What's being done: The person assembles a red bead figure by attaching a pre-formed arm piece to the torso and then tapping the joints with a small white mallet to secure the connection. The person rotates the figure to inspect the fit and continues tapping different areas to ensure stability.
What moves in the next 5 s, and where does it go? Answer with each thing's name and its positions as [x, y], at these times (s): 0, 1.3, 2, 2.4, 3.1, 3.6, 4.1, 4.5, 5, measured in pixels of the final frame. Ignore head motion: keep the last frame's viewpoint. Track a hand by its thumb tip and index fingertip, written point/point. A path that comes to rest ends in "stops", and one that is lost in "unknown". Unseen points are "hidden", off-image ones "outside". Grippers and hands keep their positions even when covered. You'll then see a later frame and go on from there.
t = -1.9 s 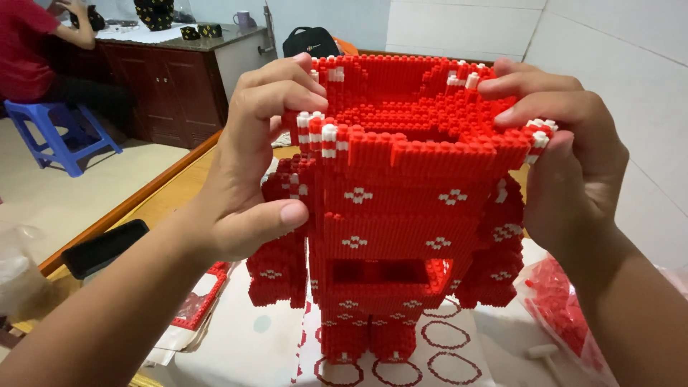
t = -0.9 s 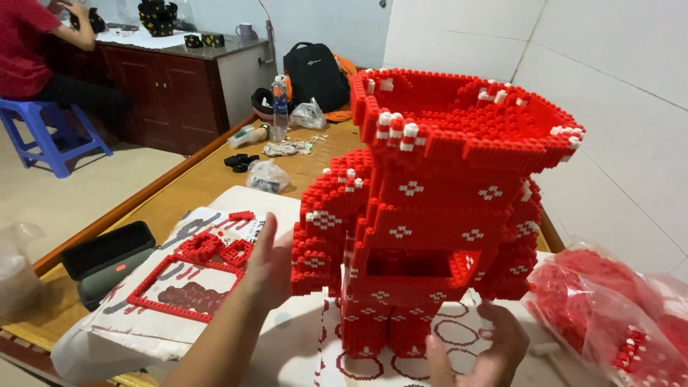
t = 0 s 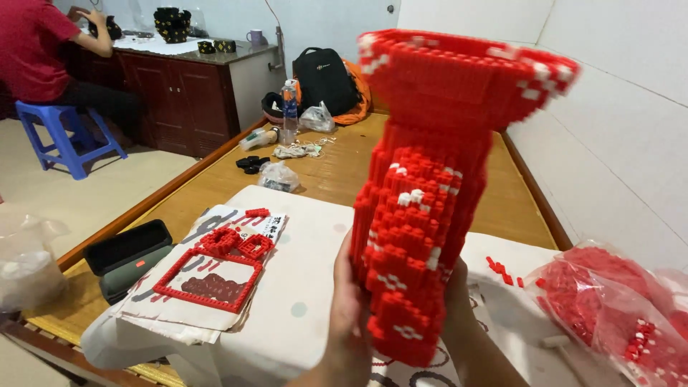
red bead figure with white flower pattern: [421, 215] [416, 227] [419, 219] [418, 218] [418, 229] [425, 226] [427, 225] [424, 221] [426, 213]
left hand: [354, 301]/[366, 224] [352, 277]/[346, 271] [344, 221]/[338, 169] [357, 232]/[342, 171] [371, 282]/[334, 219] [330, 241]/[303, 213] [390, 215]/[394, 77] [389, 215]/[373, 94] [389, 205]/[362, 82]
right hand: [444, 310]/[450, 269] [464, 334]/[457, 304] [462, 333]/[495, 211] [432, 317]/[473, 214] [517, 301]/[506, 203] [521, 304]/[518, 198] [557, 243]/[618, 95] [543, 205]/[529, 156] [616, 163]/[527, 163]

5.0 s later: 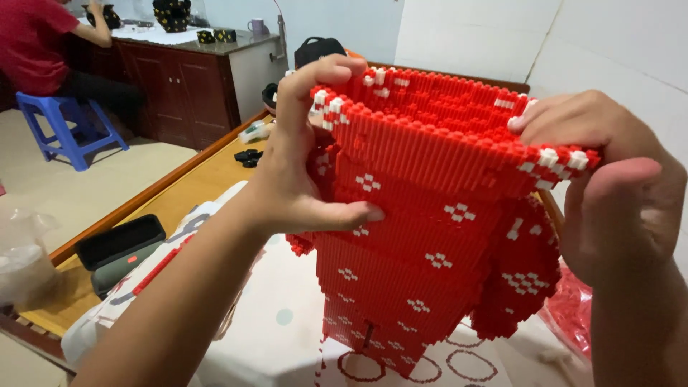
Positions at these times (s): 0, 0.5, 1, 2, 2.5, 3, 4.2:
red bead figure with white flower pattern: [414, 228] [409, 233] [412, 235] [418, 233] [421, 233] stops
left hand: [378, 215]/[345, 79] [384, 230]/[340, 79] [385, 228]/[344, 83] [388, 223]/[348, 89] [393, 220]/[348, 88] [395, 222]/[353, 91] [399, 231]/[393, 104]
right hand: [637, 181]/[532, 174] [599, 171]/[539, 127] [590, 184]/[533, 148] [600, 170]/[527, 155] [613, 166]/[536, 160] [610, 161]/[534, 167] [603, 159]/[541, 164]

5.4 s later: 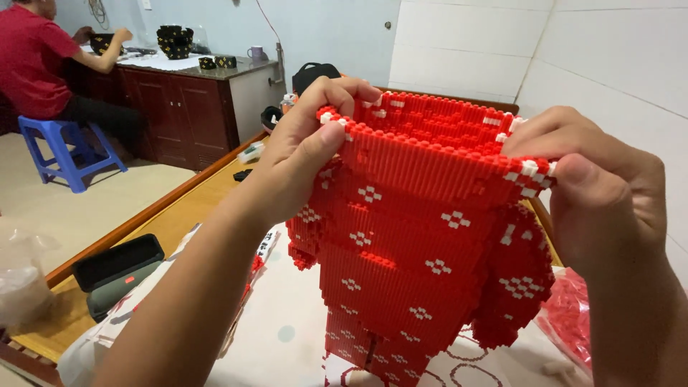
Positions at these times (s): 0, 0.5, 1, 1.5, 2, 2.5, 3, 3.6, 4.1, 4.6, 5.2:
left hand: [337, 128]/[353, 124] [343, 141]/[349, 123] [345, 135]/[350, 122] [344, 136]/[351, 122] [350, 130]/[360, 122] [349, 133]/[357, 122] [368, 170]/[363, 119] [422, 200]/[373, 79] [427, 188]/[407, 106] [422, 184]/[399, 111] [425, 196]/[395, 109]
right hand: [562, 162]/[510, 177] [570, 161]/[512, 175] [560, 154]/[511, 173] [569, 156]/[509, 169] [487, 103]/[488, 207] [470, 104]/[533, 201] [491, 148]/[451, 186] [506, 227]/[466, 209] [475, 191]/[471, 127] [477, 183]/[468, 126] [456, 186]/[459, 131]

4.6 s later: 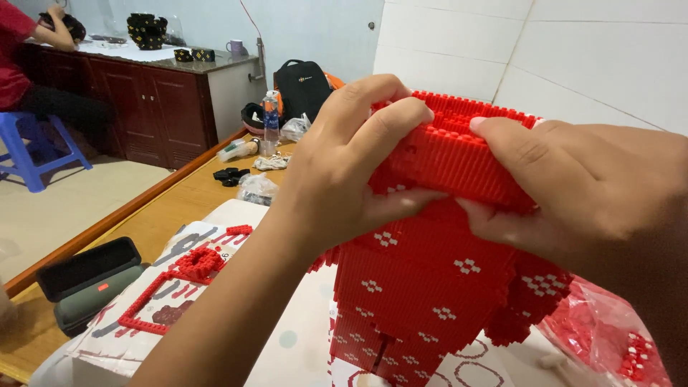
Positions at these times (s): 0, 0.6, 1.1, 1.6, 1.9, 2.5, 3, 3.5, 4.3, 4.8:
red bead figure with white flower pattern: [436, 239] [433, 236] [435, 237] [434, 234] [440, 240] [451, 242] [454, 243] stops
left hand: [438, 188]/[426, 114] [443, 199]/[422, 112] [437, 184]/[418, 120] [435, 184]/[422, 107] [421, 205]/[351, 84] [442, 207]/[364, 108] [445, 207]/[365, 107] [444, 206]/[364, 109] [432, 244]/[422, 195] [450, 260]/[456, 204]
right hand: [492, 188]/[489, 131] [473, 190]/[481, 136] [462, 182]/[491, 139] [472, 192]/[483, 129] [530, 174]/[486, 92] outside/[432, 117] outside/[438, 121] outside/[438, 108] outside outside/[422, 126]

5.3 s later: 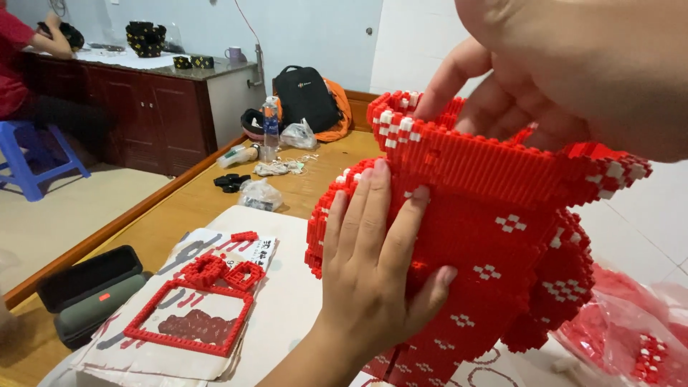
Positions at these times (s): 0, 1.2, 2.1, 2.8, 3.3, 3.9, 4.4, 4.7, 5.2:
red bead figure with white flower pattern: [457, 243] [453, 238] [450, 238] [453, 240] [448, 237] [449, 243] [447, 245] [440, 243] [434, 238]
left hand: [454, 260]/[421, 189] [445, 255]/[442, 195] [474, 293]/[460, 198] [482, 308]/[455, 195] [475, 301]/[451, 191] [467, 273]/[450, 193] [410, 237]/[383, 163] [404, 233]/[377, 167] [399, 234]/[375, 168]
right hand: outside/[435, 122] outside/[470, 115] [500, 6]/[458, 155] [509, 5]/[453, 151] [514, 8]/[450, 151] [575, 14]/[457, 114] [530, 289]/[567, 234] [492, 263]/[529, 218] [490, 259]/[526, 213]

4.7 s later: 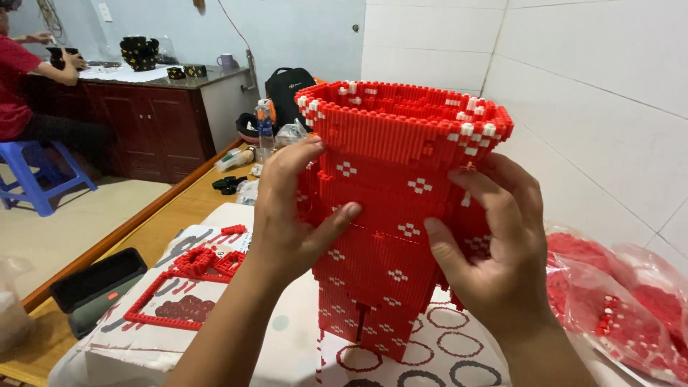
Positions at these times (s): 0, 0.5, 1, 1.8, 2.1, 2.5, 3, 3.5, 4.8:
red bead figure with white flower pattern: [391, 213] [388, 210] [386, 213] [387, 220] [378, 219] [375, 211] [383, 213] [396, 228] [398, 223]
left hand: [355, 204]/[322, 145] [354, 207]/[323, 148] [353, 209]/[322, 150] [296, 258]/[258, 215] [303, 270]/[326, 235] [314, 273]/[300, 234] [324, 276]/[291, 247] [328, 232]/[321, 198] [345, 214]/[324, 164]
right hand: [429, 224]/[454, 181] [430, 222]/[452, 177] [436, 231]/[453, 184] [438, 308]/[487, 254] [438, 294]/[463, 255] [448, 244]/[441, 217] [465, 242]/[446, 224] [503, 259]/[510, 248] [532, 367]/[535, 340]

